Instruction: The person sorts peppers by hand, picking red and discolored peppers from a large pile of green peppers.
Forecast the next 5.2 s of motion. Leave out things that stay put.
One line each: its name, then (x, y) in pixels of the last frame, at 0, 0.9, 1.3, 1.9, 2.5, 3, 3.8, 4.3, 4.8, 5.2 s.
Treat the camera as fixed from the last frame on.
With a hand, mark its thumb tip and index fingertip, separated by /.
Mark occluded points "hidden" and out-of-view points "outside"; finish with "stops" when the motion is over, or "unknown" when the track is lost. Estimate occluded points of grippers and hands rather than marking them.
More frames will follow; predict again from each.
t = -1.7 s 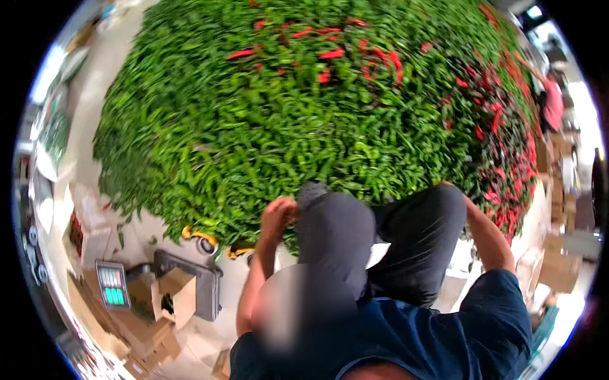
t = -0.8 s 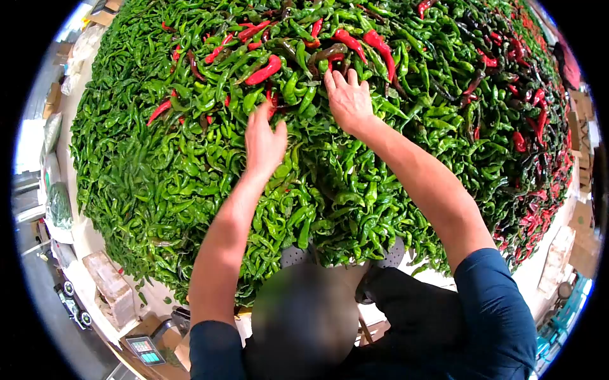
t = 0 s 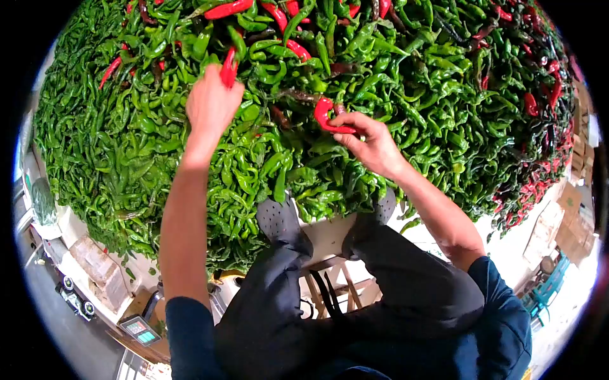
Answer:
bunch of red and brown peppers: (229, 69) (274, 160) (286, 169) (292, 170) (251, 188) (232, 175) (251, 190) (257, 193) (248, 180) (248, 180)
left hand: (233, 84)/(220, 78) (267, 157)/(271, 136) (274, 161)/(284, 145) (308, 172)/(301, 156) (250, 185)/(255, 168) (215, 175)/(234, 154) (234, 184)/(250, 168) (249, 189)/(262, 169) (231, 171)/(241, 165) (232, 171)/(241, 166)
right hand: (337, 137)/(333, 124) (317, 145)/(311, 140) (314, 143)/(303, 146) (318, 129)/(308, 132) (372, 187)/(373, 194) (354, 247)/(358, 248) (287, 138)/(294, 128) (278, 187)/(276, 176) (276, 110)/(277, 99) (252, 117)/(271, 103)

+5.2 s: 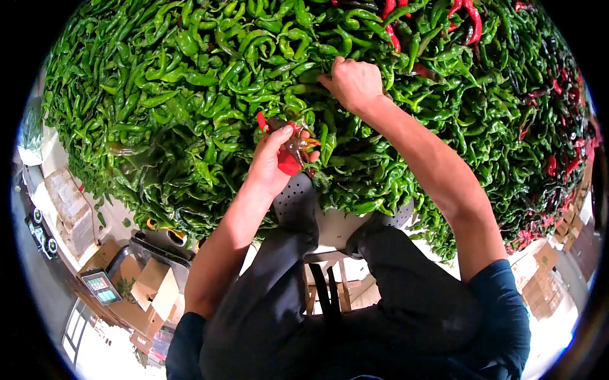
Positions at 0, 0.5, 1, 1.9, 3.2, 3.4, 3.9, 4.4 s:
bunch of red and brown peppers: (290, 145) (284, 146) (289, 143) (299, 138) (310, 145) (312, 146) (318, 144) (294, 149)
left hand: (287, 129)/(296, 126) (279, 129)/(289, 126) (281, 124)/(295, 122) (291, 119)/(308, 114) (304, 135)/(326, 119) (305, 138)/(321, 121) (313, 135)/(323, 111) (284, 132)/(302, 118)
right hand: (320, 79)/(345, 73) (354, 82)/(354, 72) (359, 103)/(365, 95) (463, 245)/(464, 247) (341, 158)/(347, 141) (356, 145)/(359, 143) (418, 60)/(412, 62) (399, 117)/(404, 115)

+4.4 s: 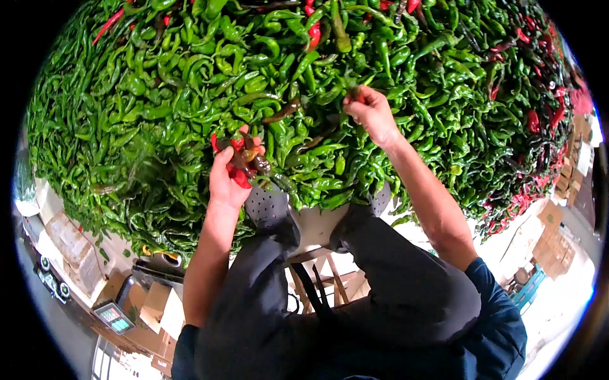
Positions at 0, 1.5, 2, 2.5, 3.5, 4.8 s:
bunch of red and brown peppers: (243, 161) (223, 152) (223, 150) (222, 157) (224, 159) (230, 160)
left hand: (228, 148)/(247, 129) (200, 150)/(225, 119) (205, 144)/(225, 112) (197, 164)/(231, 117) (205, 163)/(236, 125) (204, 160)/(236, 124)
right hand: (344, 105)/(349, 102) (260, 112)/(260, 98) (227, 124)/(240, 97) (308, 51)/(324, 48) (297, 45)/(305, 45) (422, 246)/(422, 242)

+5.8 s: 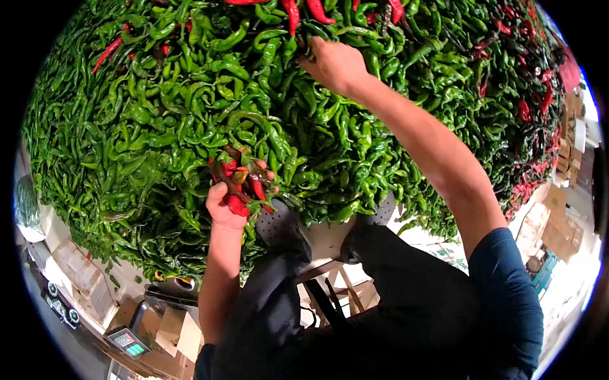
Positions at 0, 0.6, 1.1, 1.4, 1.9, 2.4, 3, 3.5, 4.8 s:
bunch of red and brown peppers: (239, 182) (231, 189) (246, 185) (252, 181) (291, 187) (276, 187) (283, 190) (285, 204) (240, 233)
bunch of bright red peppers: (396, 9) (396, 9) hidden hidden hidden hidden hidden hidden outside
thin wrinkled red pepper: hidden hidden (335, 146) (343, 149) (350, 191) (351, 199) hidden hidden hidden
long dark green pepper: hidden (316, 44) (326, 68) (333, 86) (346, 121) (309, 147) (309, 147) (309, 147) hidden
left hand: (220, 186)/(245, 151) (214, 190)/(237, 158) (226, 183)/(252, 152) (235, 179)/(259, 151) (278, 192)/(312, 162) (266, 187)/(287, 163) (270, 188)/(298, 165) (268, 206)/(294, 166) (212, 236)/(233, 196)
right hand: (309, 69)/(320, 54) (331, 86)/(330, 79) (359, 136)/(350, 129) (368, 133)/(357, 130) (356, 176)/(349, 177) (357, 179)/(351, 181) (338, 152)/(348, 140) (348, 201)/(343, 186) (386, 2)/outside

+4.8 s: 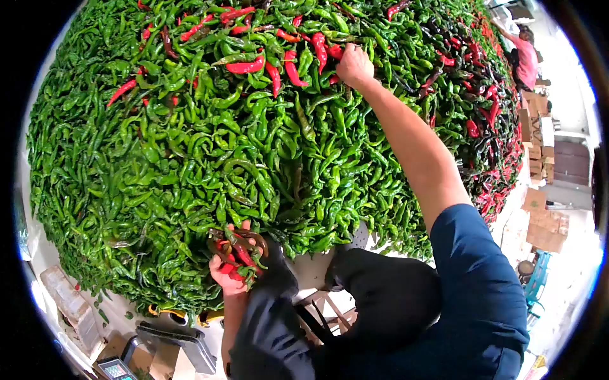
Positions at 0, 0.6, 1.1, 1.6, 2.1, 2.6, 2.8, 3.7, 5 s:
bunch of red and brown peppers: (237, 256) (256, 240) (263, 231) (256, 235) (257, 237) (261, 234) (261, 235) (255, 239) (251, 242)
bunch of bright red peppers: (331, 51) (342, 141) (316, 45) (362, 79) (334, 90) (285, 77) (280, 71) (297, 129) (234, 124)
left hand: (214, 257)/(231, 226) (238, 239)/(254, 215) (248, 230)/(263, 207) (242, 234)/(257, 211) (242, 234)/(257, 214) (247, 233)/(262, 213) (245, 233)/(260, 214) (241, 237)/(256, 215) (238, 239)/(254, 219)
right hand: (343, 64)/(350, 52) (344, 137)/(341, 127) (314, 56)/(329, 47) (351, 85)/(353, 81) (335, 86)/(326, 77) (274, 89)/(287, 85) (271, 85)/(286, 81) (298, 144)/(301, 122) (248, 132)/(247, 95)

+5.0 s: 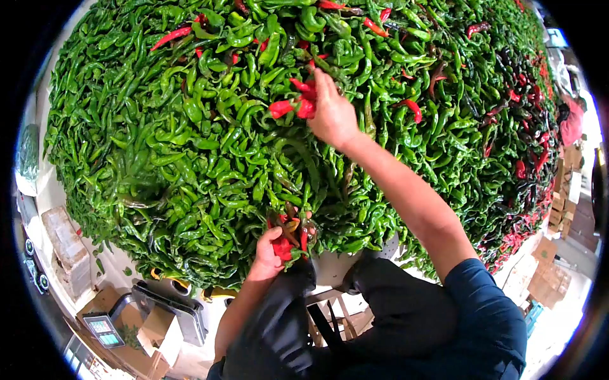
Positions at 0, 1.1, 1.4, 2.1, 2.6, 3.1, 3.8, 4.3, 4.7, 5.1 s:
bunch of red and brown peppers: (290, 234) (284, 234) (289, 235) (275, 232) (269, 231) (261, 227) (221, 215) (182, 242) (225, 277) (223, 286)
bunch of bright red peppers: (300, 101) (316, 109) (310, 111) (330, 109) (292, 129) (267, 131) (220, 176) (179, 203) (222, 249) (204, 272)
left hand: (277, 228)/(297, 209) (273, 228)/(292, 209) (278, 229)/(297, 211) (262, 227)/(281, 204) (254, 226)/(273, 204) (243, 223)/(262, 197) (205, 203)/(214, 181) (160, 230)/(170, 213) (204, 265)/(216, 255) (202, 280)/(213, 269)
right hand: (313, 113)/(322, 74) (315, 124)/(335, 95) (313, 124)/(329, 95) (334, 129)/(335, 104) (305, 141)/(296, 113) (282, 137)/(264, 123) (223, 202)/(224, 176) (176, 219)/(178, 199) (217, 259)/(220, 246) (209, 284)/(207, 273)

